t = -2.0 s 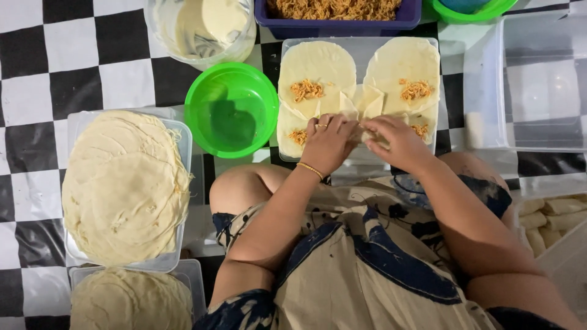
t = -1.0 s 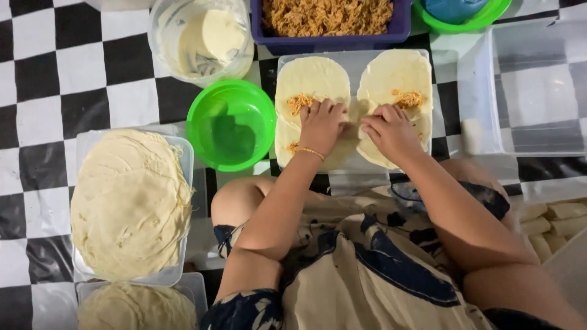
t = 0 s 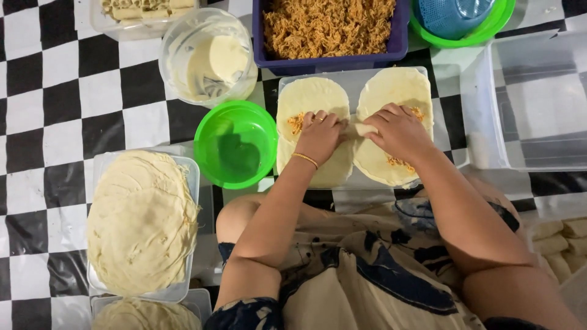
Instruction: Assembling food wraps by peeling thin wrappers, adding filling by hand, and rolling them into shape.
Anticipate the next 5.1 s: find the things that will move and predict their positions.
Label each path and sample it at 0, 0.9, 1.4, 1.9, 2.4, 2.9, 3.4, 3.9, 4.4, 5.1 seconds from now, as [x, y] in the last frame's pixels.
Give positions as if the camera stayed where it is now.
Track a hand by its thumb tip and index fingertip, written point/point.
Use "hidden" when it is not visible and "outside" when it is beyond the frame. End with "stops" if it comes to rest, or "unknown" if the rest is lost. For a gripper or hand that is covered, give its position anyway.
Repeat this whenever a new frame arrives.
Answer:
thin pale spring roll wrapper with filling: [358, 128] [363, 116] [364, 136] [435, 127] [513, 163] hidden hidden hidden hidden hidden
thin pale spring roll wrapper with filling: [313, 103] [313, 103] [313, 103] [313, 103] [313, 103] [313, 103] [314, 122] [312, 118] [314, 110] [325, 117]
left hand: [343, 134]/[342, 127] [368, 130]/[365, 105] [315, 120]/[363, 116] [347, 135]/[360, 117] [272, 124]/[270, 117] [287, 136]/[282, 129] [312, 150]/[305, 148] [311, 127]/[307, 125] [305, 135]/[302, 133] [323, 143]/[327, 127]
right hand: [369, 137]/[368, 122] [376, 117]/[375, 90] [376, 181]/[367, 116] [445, 126]/[447, 115] [511, 163]/[519, 157] [546, 141]/[562, 128] [336, 158]/[335, 155] [332, 124]/[329, 123] [318, 138]/[314, 126] [360, 121]/[363, 113]

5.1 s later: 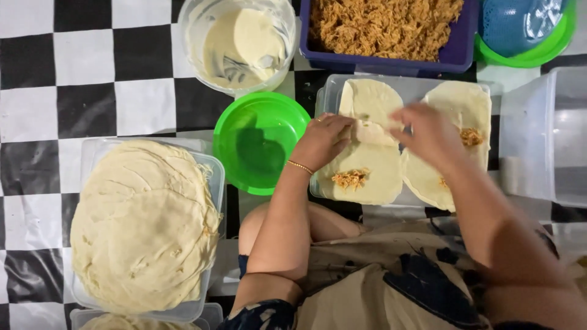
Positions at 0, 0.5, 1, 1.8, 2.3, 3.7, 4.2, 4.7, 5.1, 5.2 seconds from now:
thin pale spring roll wrapper with filling: [371, 117] [363, 115] [361, 113] [357, 110] [358, 98] [364, 82] [369, 107] [409, 134] [557, 137] [563, 149]
left hand: [346, 142]/[352, 125] [344, 145]/[351, 122] [349, 134]/[351, 121] [345, 122]/[339, 108] [348, 106]/[349, 94] [349, 89]/[353, 80] [352, 91]/[375, 87] [346, 130]/[406, 119] [373, 180]/[376, 156] [329, 171]/[323, 162]
right hand: [391, 122]/[393, 114] [370, 132]/[367, 128] [358, 136]/[363, 127] [363, 127]/[361, 112] [370, 108]/[363, 96] [368, 90]/[365, 76] [365, 107]/[370, 83] [403, 155]/[422, 114] [542, 144]/[548, 131] [551, 150]/[560, 144]

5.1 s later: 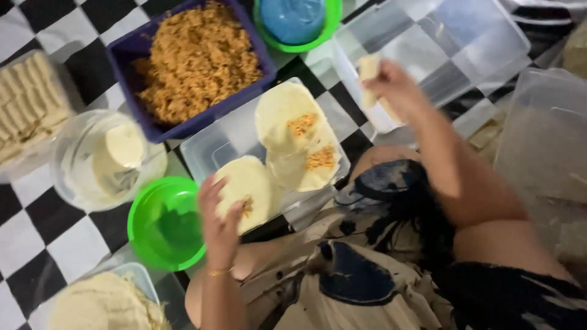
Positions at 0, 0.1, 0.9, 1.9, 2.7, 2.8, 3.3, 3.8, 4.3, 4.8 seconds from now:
thin pale spring roll wrapper with filling: [369, 79] [407, 74] [399, 113] stops
left hand: [240, 203]/[229, 185] [213, 214]/[203, 211] [206, 225]/[198, 219] [230, 209]/[224, 206] [240, 210]/[238, 202] [243, 212]/[240, 200] [250, 210]/[242, 193] [242, 194]/[238, 190] [247, 211]/[247, 203] [239, 201]/[234, 187]
right hand: [364, 89]/[364, 77] [400, 80]/[405, 70] [408, 100]/[416, 91] [232, 217]/[226, 218] [282, 189]/[281, 188] [274, 189]/[273, 188] [251, 206]/[240, 195] [247, 194]/[245, 190] [271, 171]/[258, 167] [251, 202]/[244, 191]

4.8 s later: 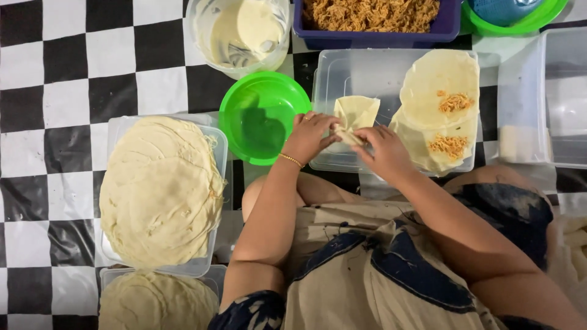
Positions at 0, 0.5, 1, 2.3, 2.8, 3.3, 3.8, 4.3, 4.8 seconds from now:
thin pale spring roll wrapper with filling: [352, 125] [355, 118] [358, 111] [401, 130] [448, 152] [576, 137] [548, 153] [582, 155] [582, 155]
thin pale spring roll wrapper with filling: [440, 89] [440, 89] [440, 89] [440, 89] [440, 89] [440, 89] [440, 89] [422, 99] [431, 94]
left hand: [338, 140]/[340, 125] [342, 133]/[340, 119] [344, 126]/[345, 110] [330, 121]/[394, 113] [383, 134]/[427, 124] [391, 188]/[383, 158] [380, 183]/[371, 163] [419, 133]/[411, 105] [416, 126]/[416, 114]
right hand: [354, 147]/[354, 133] [361, 136]/[362, 122] [365, 125]/[364, 112] [380, 182]/[397, 119] [441, 145]/[440, 124] [559, 139]/[566, 134] [530, 149]/[546, 146] [443, 127]/[437, 108] [453, 128]/[450, 117]

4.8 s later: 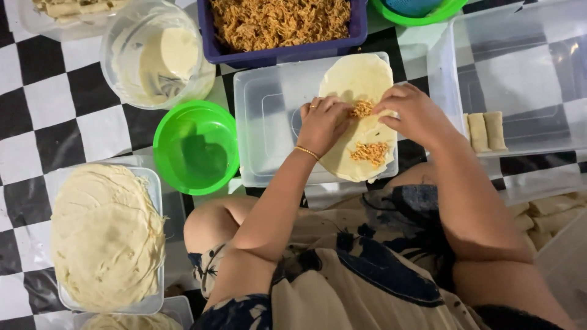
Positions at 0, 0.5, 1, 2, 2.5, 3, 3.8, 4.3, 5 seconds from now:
thin pale spring roll wrapper with filling: [358, 92] [358, 90] [356, 90] [359, 90] [352, 89] [357, 95] [357, 70] [360, 63] [366, 79]
left hand: [351, 124]/[349, 112] [348, 129]/[344, 122] [338, 113]/[334, 109] [352, 117]/[351, 112] [355, 122]/[351, 109] [354, 118]/[352, 106] [344, 76]/[346, 65] [345, 72]/[340, 60] [366, 87]/[365, 66]
right hand: [381, 121]/[377, 111] [382, 107]/[381, 105] [354, 117]/[349, 116] [387, 99]/[385, 95] [369, 109]/[364, 101] [369, 116]/[367, 98] [370, 66]/[363, 64] [378, 67]/[373, 52] [365, 123]/[370, 51]

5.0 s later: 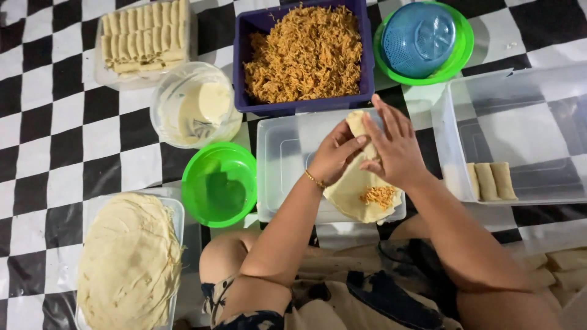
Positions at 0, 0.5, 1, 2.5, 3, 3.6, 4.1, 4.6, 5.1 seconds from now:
thin pale spring roll wrapper with filling: [361, 133] [383, 148] [528, 172] [487, 183] stops
thin pale spring roll wrapper with filling: [363, 191] [363, 191] [363, 191] [356, 176] [356, 176] [357, 170] stops
left hand: [365, 138]/[364, 121] [330, 133]/[378, 125] [343, 202]/[351, 192] [352, 199]/[349, 183] [348, 212]/[344, 200] [347, 191]/[341, 187] [339, 189]/[336, 183] [334, 189]/[332, 190] [346, 190]/[348, 187]
right hand: [361, 170]/[365, 111] [379, 156]/[379, 127] [520, 172]/[529, 169] [372, 193]/[364, 184] [384, 199]/[384, 194] [376, 184]/[378, 183] [358, 195]/[351, 191] [392, 188]/[386, 169] [385, 175]/[384, 175]

